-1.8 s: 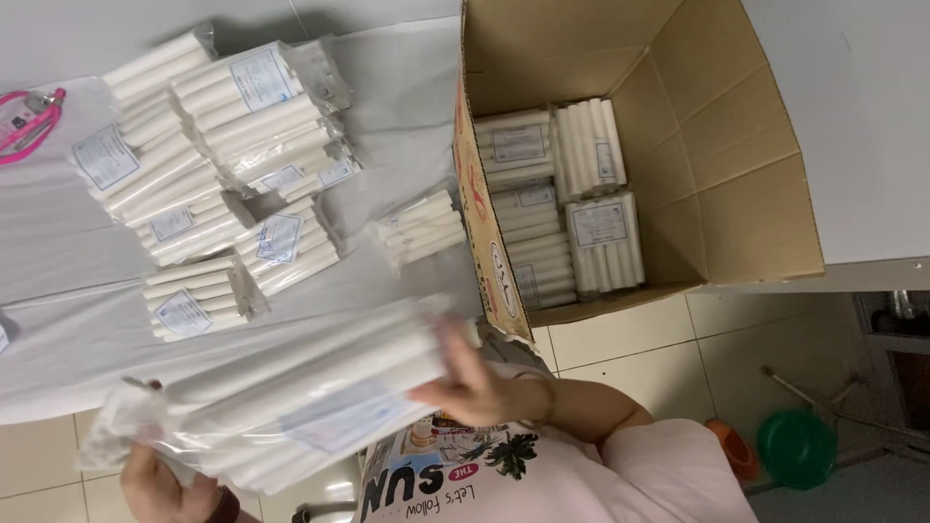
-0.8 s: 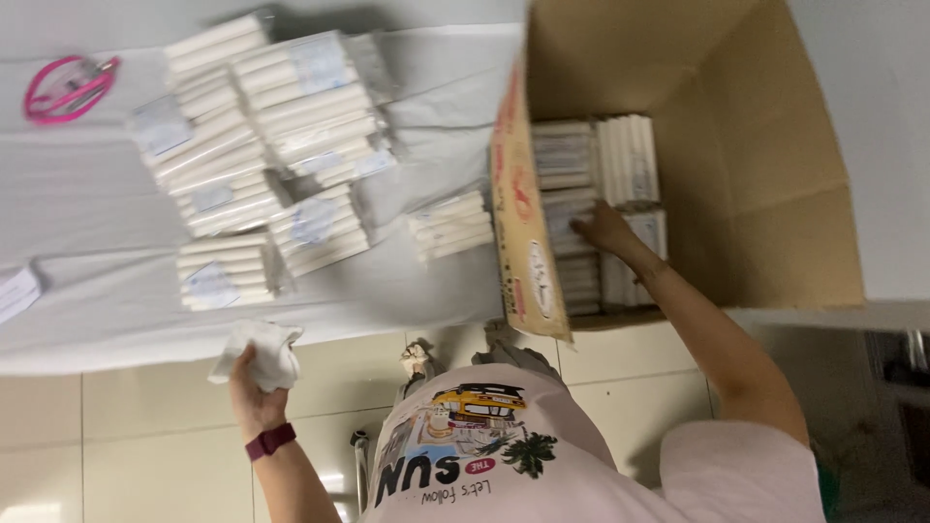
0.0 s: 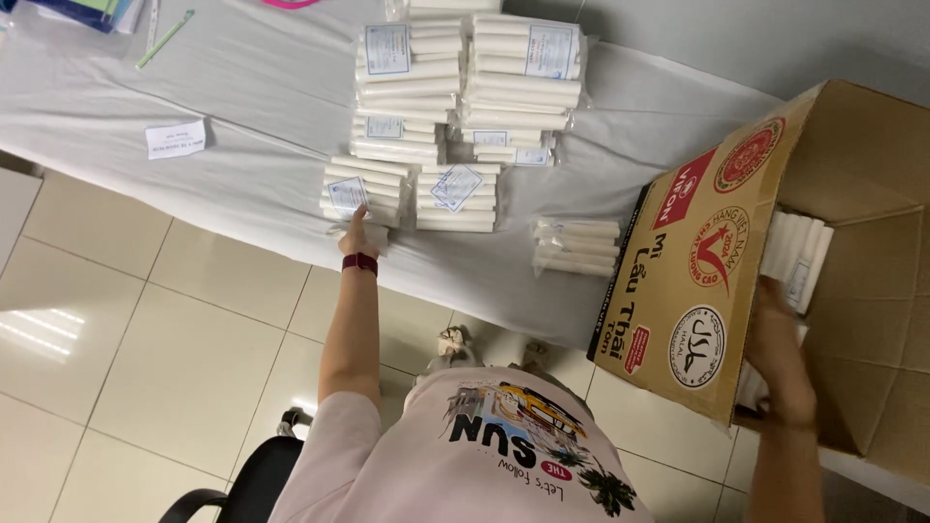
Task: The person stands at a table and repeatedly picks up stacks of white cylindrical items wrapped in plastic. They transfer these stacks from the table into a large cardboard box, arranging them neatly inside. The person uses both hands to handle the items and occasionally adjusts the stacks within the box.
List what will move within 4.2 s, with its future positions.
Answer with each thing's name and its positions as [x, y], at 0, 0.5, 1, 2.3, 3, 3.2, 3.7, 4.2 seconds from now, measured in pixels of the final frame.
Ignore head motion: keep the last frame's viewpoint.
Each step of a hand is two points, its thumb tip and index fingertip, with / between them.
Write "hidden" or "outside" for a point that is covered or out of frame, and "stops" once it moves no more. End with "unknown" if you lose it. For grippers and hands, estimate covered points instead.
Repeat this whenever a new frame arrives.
white wiping cloth: [363, 237] [346, 234] [440, 292] [448, 276] [390, 296] [356, 285] [381, 249] [411, 252]
wrapped pack of white sticks: [365, 192] [354, 189] [507, 255] [519, 309] [493, 312] [513, 308] outside [697, 342]
left hand: [363, 206]/[360, 223] [354, 208]/[361, 210] [441, 286]/[439, 267] [451, 242]/[482, 243] [361, 270]/[396, 275] [347, 276]/[351, 261] [361, 235]/[371, 221] [391, 238]/[399, 227]

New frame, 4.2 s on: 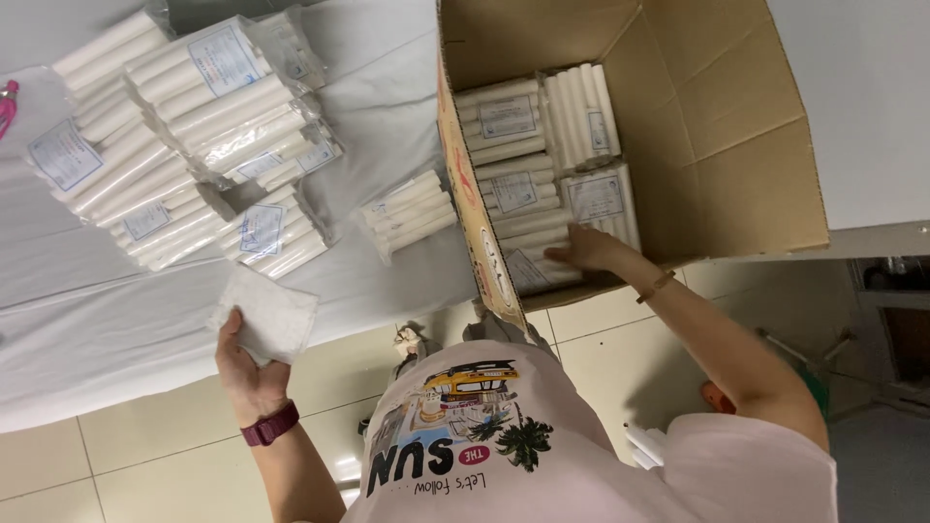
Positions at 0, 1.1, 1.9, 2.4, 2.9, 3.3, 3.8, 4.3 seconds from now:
white wiping cloth: [267, 312] [296, 313] [300, 275] [242, 312] [278, 342] [396, 287] [376, 274] [313, 287]
pack of white sticks with diamond label: [272, 232] [272, 232] [319, 224] [283, 257] [350, 297] [335, 282] [357, 271] [387, 306]
left hand: [233, 314]/[242, 297] [267, 316]/[275, 305] [308, 250]/[298, 252] [257, 286]/[242, 293] [280, 311]/[281, 305] [452, 309]/[418, 262] [449, 305]/[399, 248] [318, 290]/[317, 281]
right hand: [544, 248]/[565, 223] [550, 144]/[550, 129] [555, 227]/[554, 199] [527, 452]/[511, 448] [421, 267]/[394, 269] [436, 257]/[400, 251] [449, 257]/[417, 259] [431, 266]/[408, 277]

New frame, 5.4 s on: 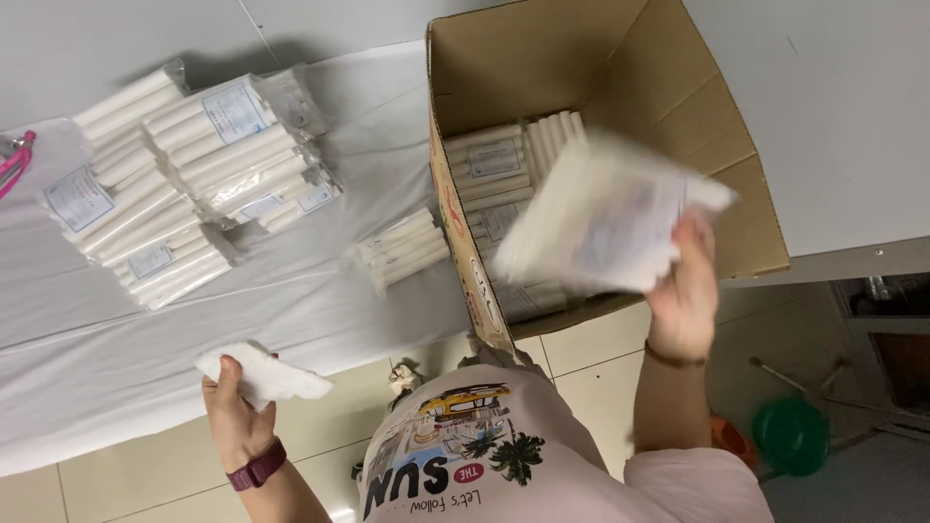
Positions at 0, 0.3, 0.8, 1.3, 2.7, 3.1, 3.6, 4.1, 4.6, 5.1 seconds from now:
white wiping cloth: [262, 373] [278, 363] [261, 385] [253, 424] [224, 274] [235, 314] [247, 355] [258, 334] [265, 341] [265, 349]
pack of white sticks with diamond label: [610, 215] [581, 147] [564, 134] stops
wrapped pack of white sticks: [211, 123] [211, 123] [211, 123] [234, 108] [298, 285] [329, 326] [367, 327] [625, 175] [597, 233] [571, 221]
left hand: [225, 359]/[237, 351] [237, 349]/[248, 343] [241, 390]/[232, 372] [234, 430]/[232, 423] [252, 271]/[201, 243] [259, 335]/[318, 307] [244, 349]/[260, 330] [239, 328]/[247, 301] [247, 340]/[251, 319] [249, 352]/[253, 336]
right hand: [673, 227]/[659, 193] [620, 157]/[601, 155] [671, 59]/[667, 49] [261, 84]/[296, 69] [361, 286]/[352, 248] [370, 307]/[359, 288] [419, 349]/[430, 304] [635, 192]/[633, 147] [609, 218]/[577, 194] [536, 113]/[539, 60]

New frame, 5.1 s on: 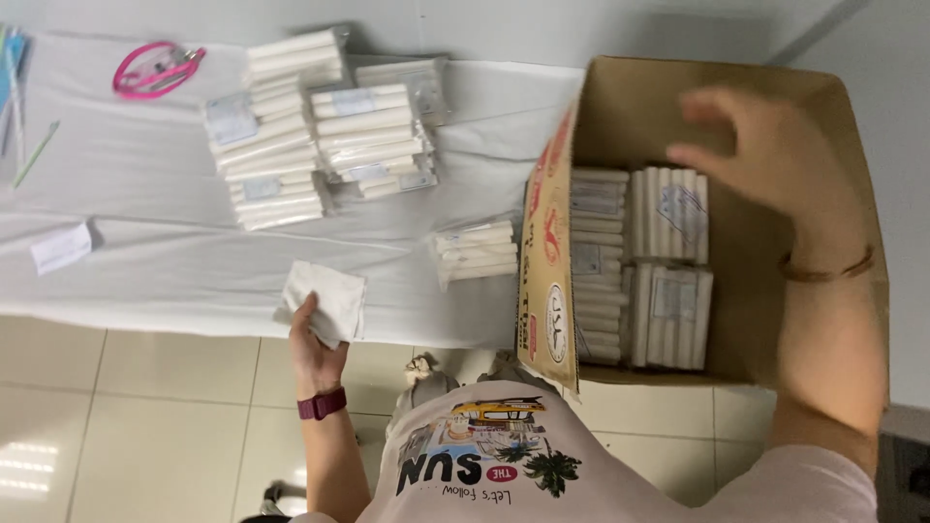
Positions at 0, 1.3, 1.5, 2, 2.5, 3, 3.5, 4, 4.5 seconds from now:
white wiping cloth: [323, 301] [290, 287] [353, 239] [391, 251] [377, 241] [367, 247] [349, 258] [336, 254] [326, 265]
wrapped pack of white sticks: [365, 118] [437, 165] [440, 237] [432, 275] [430, 274] [390, 308] [613, 324] [631, 192] [626, 207]
left hand: [310, 299]/[315, 285] [283, 290]/[292, 284] [361, 249]/[350, 225] [425, 278]/[419, 246] [378, 263]/[383, 246] [321, 283]/[383, 284] [331, 254]/[349, 230] [326, 252]/[323, 238] [309, 271]/[313, 264]
right hand: [667, 161]/[685, 112] [462, 176]/[463, 175] [468, 257]/[468, 259] [467, 273]/[444, 272] [452, 277]/[454, 275] [407, 305]/[425, 273] [573, 314]/[651, 284] [671, 182]/[674, 188] [631, 194]/[668, 169]

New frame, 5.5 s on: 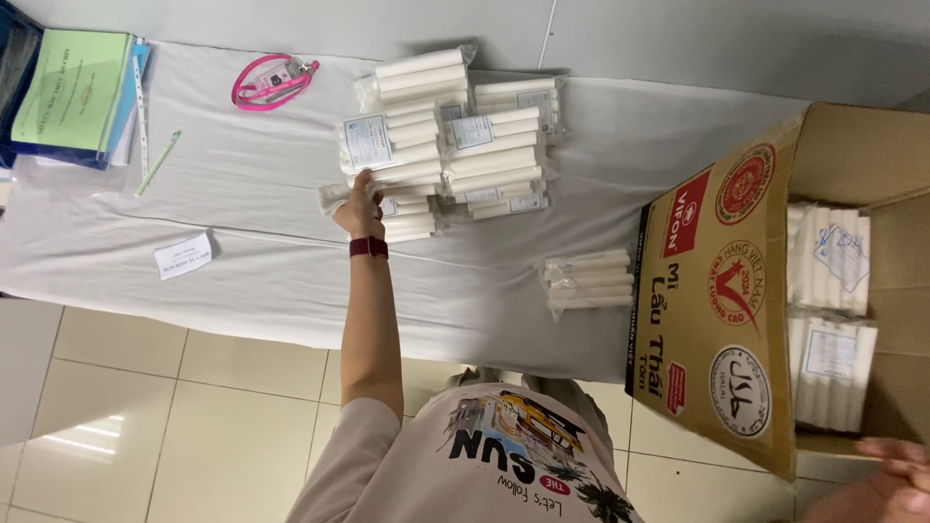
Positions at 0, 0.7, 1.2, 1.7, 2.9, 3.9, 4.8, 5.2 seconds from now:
white wiping cloth: [340, 199] [410, 292] [503, 304] [467, 285] [398, 279] [396, 283] [327, 165] [345, 152]
wrapped pack of white sticks: [392, 144] [473, 283] [486, 291] [501, 300] [627, 354] [758, 279] stops
left hand: [368, 170]/[358, 176] [427, 301]/[432, 303] [538, 340]/[533, 296] [499, 306]/[502, 274] [403, 278]/[412, 258] [372, 267]/[386, 254] [358, 142]/[345, 152] [374, 139]/[362, 137]
right hand: [908, 486]/[891, 469] [540, 274]/[493, 274] [546, 289]/[514, 290] [532, 295]/[510, 293] [667, 417]/[711, 377] [730, 277]/[750, 254] [864, 443]/[872, 423] [762, 477]/[775, 462]

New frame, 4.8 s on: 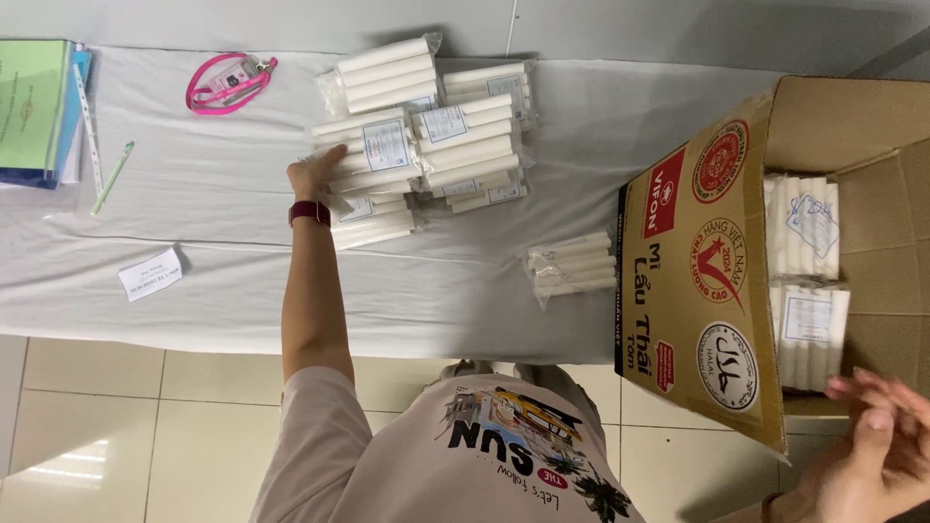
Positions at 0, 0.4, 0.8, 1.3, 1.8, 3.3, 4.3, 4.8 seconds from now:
white wiping cloth: [312, 171] [330, 157] [366, 241] [439, 256] [439, 260] [367, 357] [413, 286] [407, 269]
wrapped pack of white sticks: [366, 148] [380, 142] [429, 222] [482, 280] [482, 280] [515, 353] outside [717, 327]
left hand: [343, 146]/[329, 157] [359, 142]/[347, 140] [392, 232]/[379, 213] [438, 260]/[431, 246] [472, 261]/[462, 234] [363, 301]/[376, 311] [411, 276]/[399, 277] [399, 263]/[386, 275]
right hand: [872, 419]/[878, 399] [778, 463]/[790, 446] [528, 287]/[512, 274] [511, 285]/[498, 282] [528, 281]/[501, 281] [475, 331]/[475, 303] outside [713, 316]/[711, 304]

